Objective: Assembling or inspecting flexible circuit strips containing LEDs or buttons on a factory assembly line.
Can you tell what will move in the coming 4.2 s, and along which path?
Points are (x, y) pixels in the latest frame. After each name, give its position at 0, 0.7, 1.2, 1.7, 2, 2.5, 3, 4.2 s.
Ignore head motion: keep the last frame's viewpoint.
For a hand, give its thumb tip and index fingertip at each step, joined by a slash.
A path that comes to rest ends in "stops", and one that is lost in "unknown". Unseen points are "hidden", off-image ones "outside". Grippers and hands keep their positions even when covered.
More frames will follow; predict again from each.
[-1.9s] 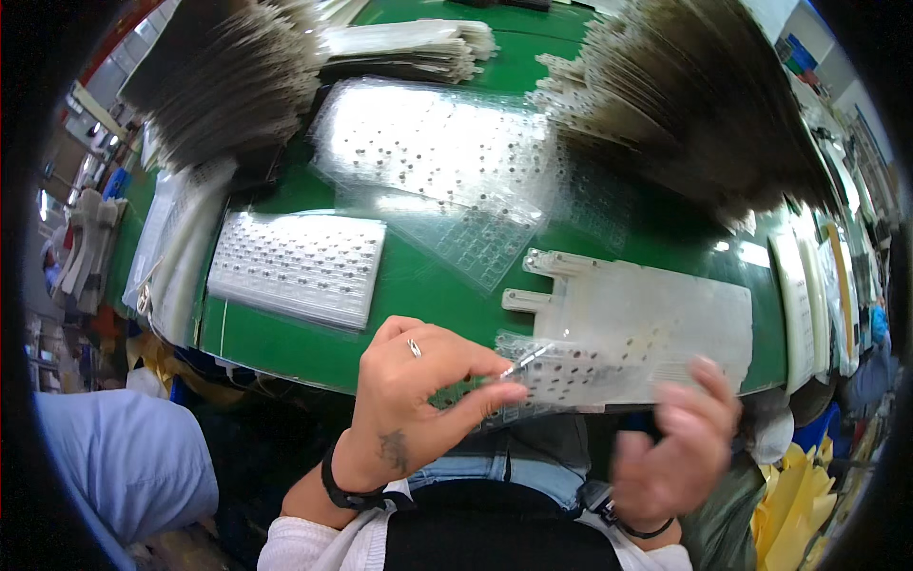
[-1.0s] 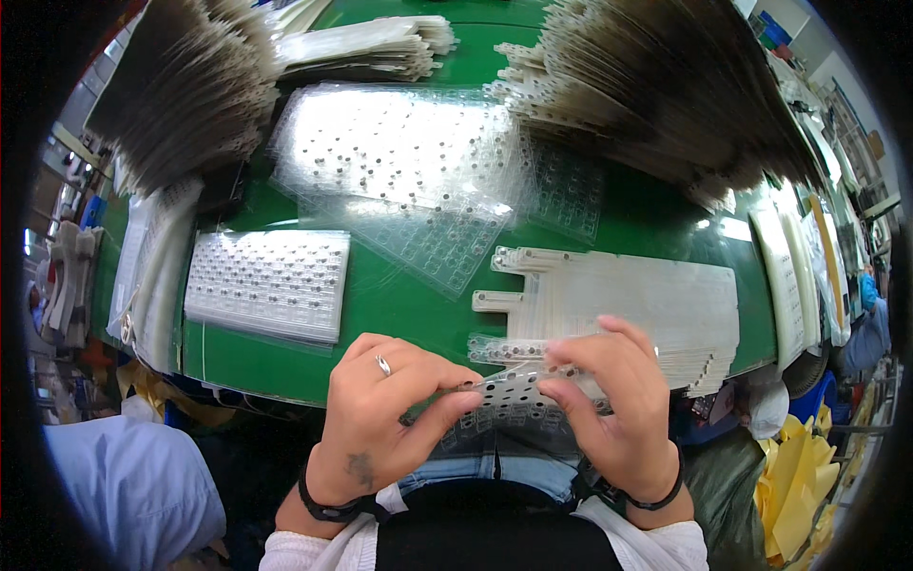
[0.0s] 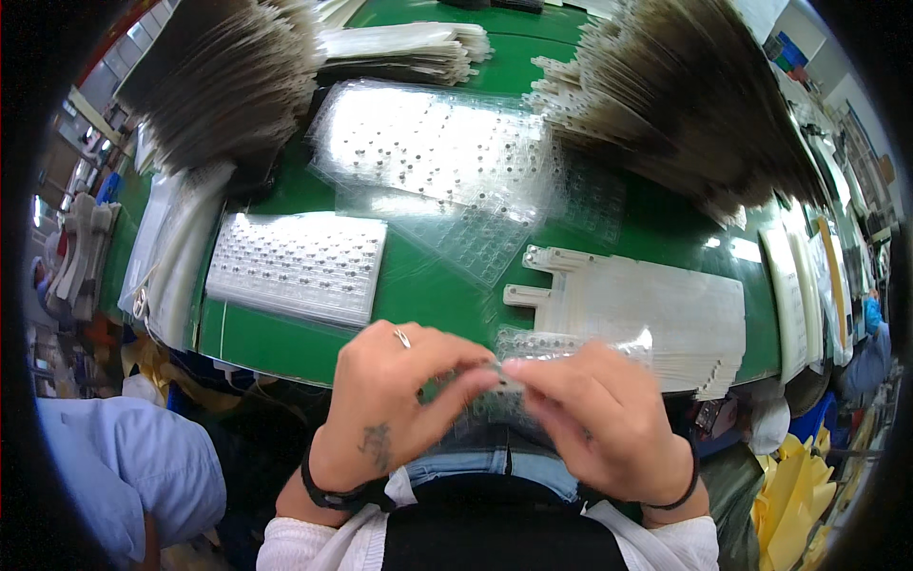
clear plastic sheet of metal dome strips: (511, 388) (497, 404) (408, 256) (437, 256) stops
narrow clear metal dome strip: hidden (451, 247) (592, 312) (563, 320) (554, 375) (535, 382) (527, 385) (522, 382)
narrow clear metal dome strip: hidden hidden hidden (609, 277) (611, 289) (596, 291) (606, 284) (589, 285)
narrow clear metal dome strip: hidden hidden (654, 242) (649, 265) (646, 277) (641, 296) (630, 282) (598, 280)
left hand: (492, 386)/(482, 366) (487, 389)/(478, 357) (336, 246)/(335, 213) (501, 382)/(498, 341) (504, 378)/(504, 363) (491, 385)/(483, 383) (482, 394)/(479, 395) (475, 390)/(460, 383)
right hand: (549, 399)/(524, 343) (509, 381)/(456, 313) (609, 378)/(677, 283) (593, 384)/(635, 305) (596, 389)/(639, 309) (571, 397)/(619, 328) (568, 402)/(625, 313) (563, 398)/(585, 324)

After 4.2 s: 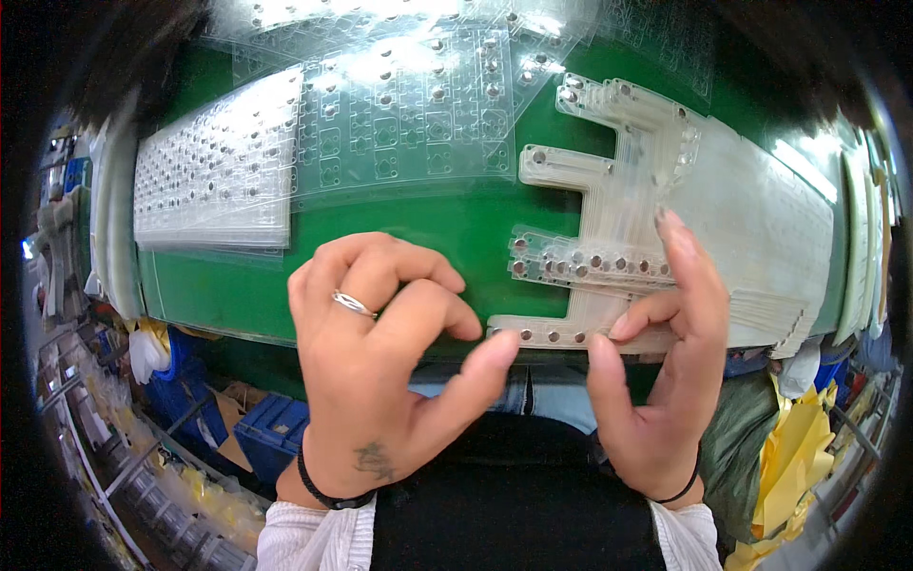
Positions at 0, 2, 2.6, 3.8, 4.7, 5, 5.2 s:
narrow clear metal dome strip: (551, 337) (575, 334) hidden hidden hidden hidden hidden
narrow clear metal dome strip: (671, 164) (782, 197) (757, 179) (619, 339) (609, 372) (581, 344) (567, 344)
narrow clear metal dome strip: (688, 160) (807, 196) (780, 190) (661, 270) (632, 265) (725, 224) (719, 196)
left hand: (471, 337)/(446, 331) (516, 252)/(531, 202) (539, 336)/(573, 245) (529, 325)/(524, 306) (527, 393)/(505, 367) (500, 337)/(492, 337) (491, 343)/(486, 346)
right hand: (611, 346)/(664, 236) (699, 332)/(787, 256) (693, 312)/(774, 233) (656, 463)/(711, 340) (657, 388)/(701, 298) (622, 359)/(715, 261) (612, 351)/(704, 251)

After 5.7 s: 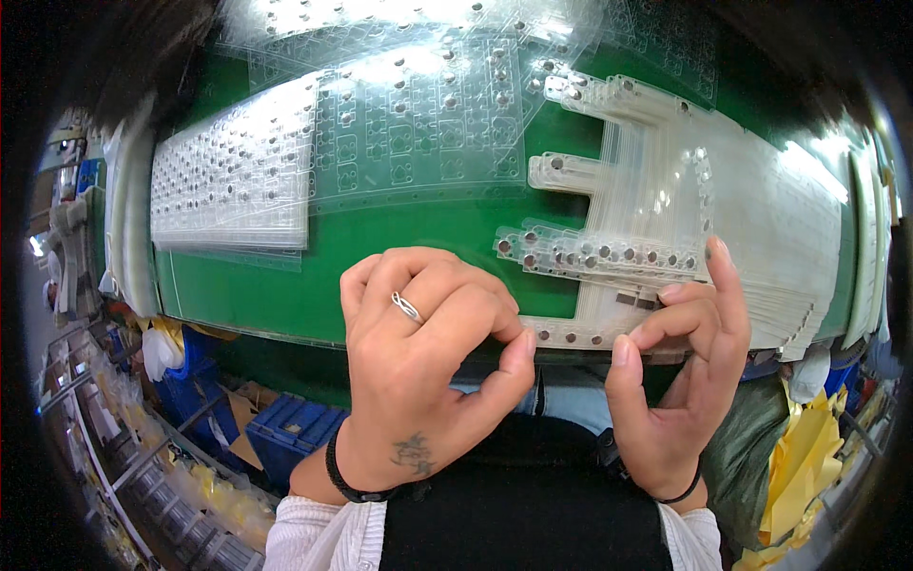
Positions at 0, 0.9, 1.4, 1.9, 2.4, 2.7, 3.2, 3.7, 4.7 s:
narrow clear metal dome strip: (703, 193) (685, 193) (669, 180) (708, 189) (745, 200) (764, 207) hidden hidden (600, 381)
left hand: (498, 338)/(496, 342) (487, 315)/(471, 309) (492, 314)/(495, 293) (510, 308)/(511, 299) (468, 259)/(472, 214) (538, 305)/(559, 225) (533, 287)/(564, 232) (504, 289)/(507, 226) (522, 401)/(513, 384)
right hand: (623, 350)/(703, 250) (616, 354)/(686, 246) (622, 325)/(674, 239) (587, 361)/(688, 252) (662, 343)/(749, 271) (670, 336)/(760, 264) (655, 315)/(722, 235) (655, 439)/(681, 321) (656, 368)/(672, 324)

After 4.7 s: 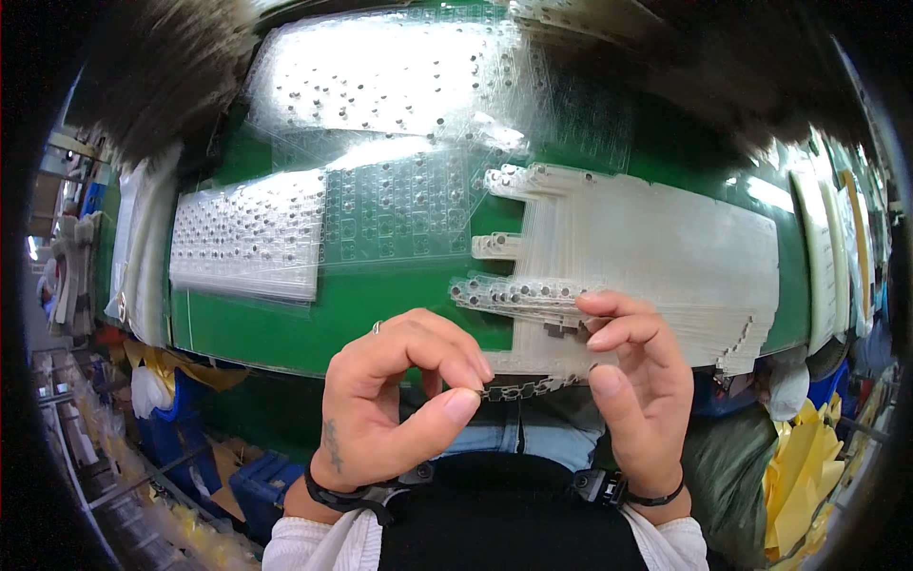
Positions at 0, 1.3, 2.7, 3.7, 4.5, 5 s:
clear plastic sheet of metal dome strips: (391, 204) (391, 204) (391, 204) (391, 204) (397, 109) (621, 322)
narrow clear metal dome strip: (535, 387) (528, 371) (537, 364) hidden hidden hidden
left hand: (475, 399)/(468, 387) (475, 373)/(469, 372) (477, 351)/(476, 342) (480, 343)/(482, 289) (330, 309)/(332, 290) (482, 331)/(463, 247)
right hand: (584, 379)/(594, 345) (586, 375)/(594, 375) (563, 373)/(591, 310) (617, 343)/(614, 261) (525, 454)/(526, 339) (609, 355)/(558, 301)

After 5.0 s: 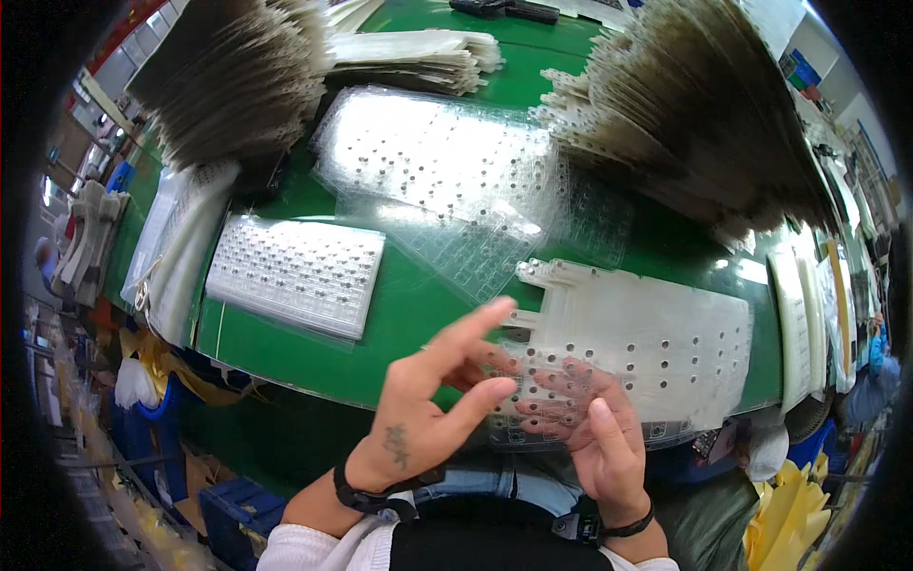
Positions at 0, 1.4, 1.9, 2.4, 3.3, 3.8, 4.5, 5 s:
clear plastic sheet of metal dome strips: (606, 378) (531, 400) (559, 362) (519, 395) (504, 411) (398, 214) (421, 217) (421, 217)
narrow clear metal dome strip: hidden hidden hidden hidden (417, 278) (634, 318) (599, 321) (552, 400)
left hand: (501, 378)/(493, 313) (496, 389)/(498, 356) (482, 347)/(477, 314) (490, 381)/(490, 352) (469, 393)/(479, 340) (307, 139)/(322, 105) (452, 346)/(462, 305) (495, 396)/(493, 388)
right hand: (595, 403)/(557, 363) (552, 383)/(557, 361) (575, 496)/(574, 477) (531, 383)/(504, 316) (477, 382)/(419, 322) (629, 402)/(726, 322) (614, 395)/(670, 320) (592, 413)/(662, 330)

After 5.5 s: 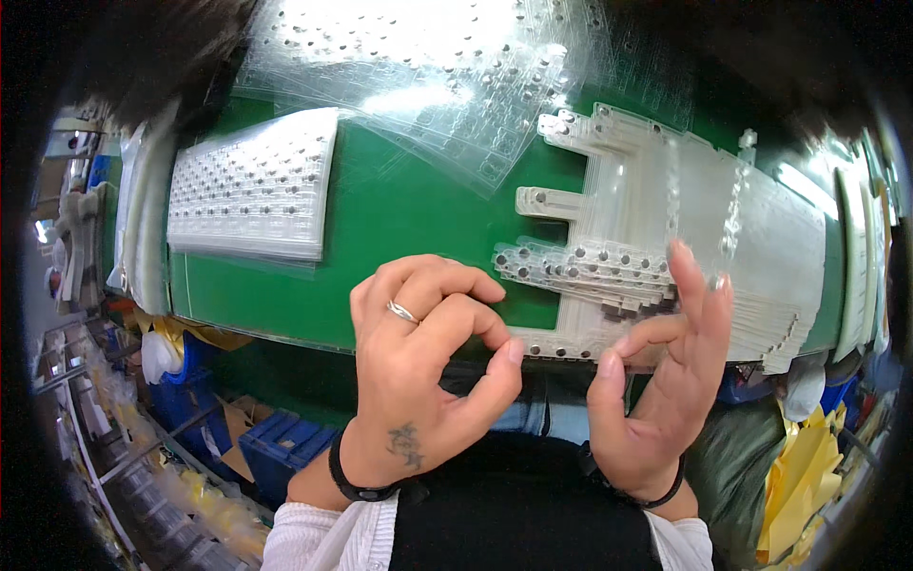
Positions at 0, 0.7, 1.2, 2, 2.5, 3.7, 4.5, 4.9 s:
narrow clear metal dome strip: (561, 351) (559, 354) (555, 353) (551, 351) (582, 356) hidden hidden hidden
narrow clear metal dome strip: (672, 193) (675, 187) (668, 193) (655, 190) (691, 186) (588, 351) (578, 373) (576, 382)
narrow clear metal dome strip: (738, 200) (721, 192) (696, 184) (724, 188) (740, 191) (640, 307) (643, 265) (612, 254)
fanned stack of white flexible circuit sheets: (682, 240) (682, 240) (682, 240) (682, 240) (685, 247) (699, 250) stops
right hand: (612, 358)/(701, 263) (608, 363)/(714, 248) (608, 363)/(688, 249) (608, 339)/(667, 249) (623, 360)/(713, 263) (635, 465)/(670, 342) (626, 374)/(672, 265) (633, 381)/(666, 288)

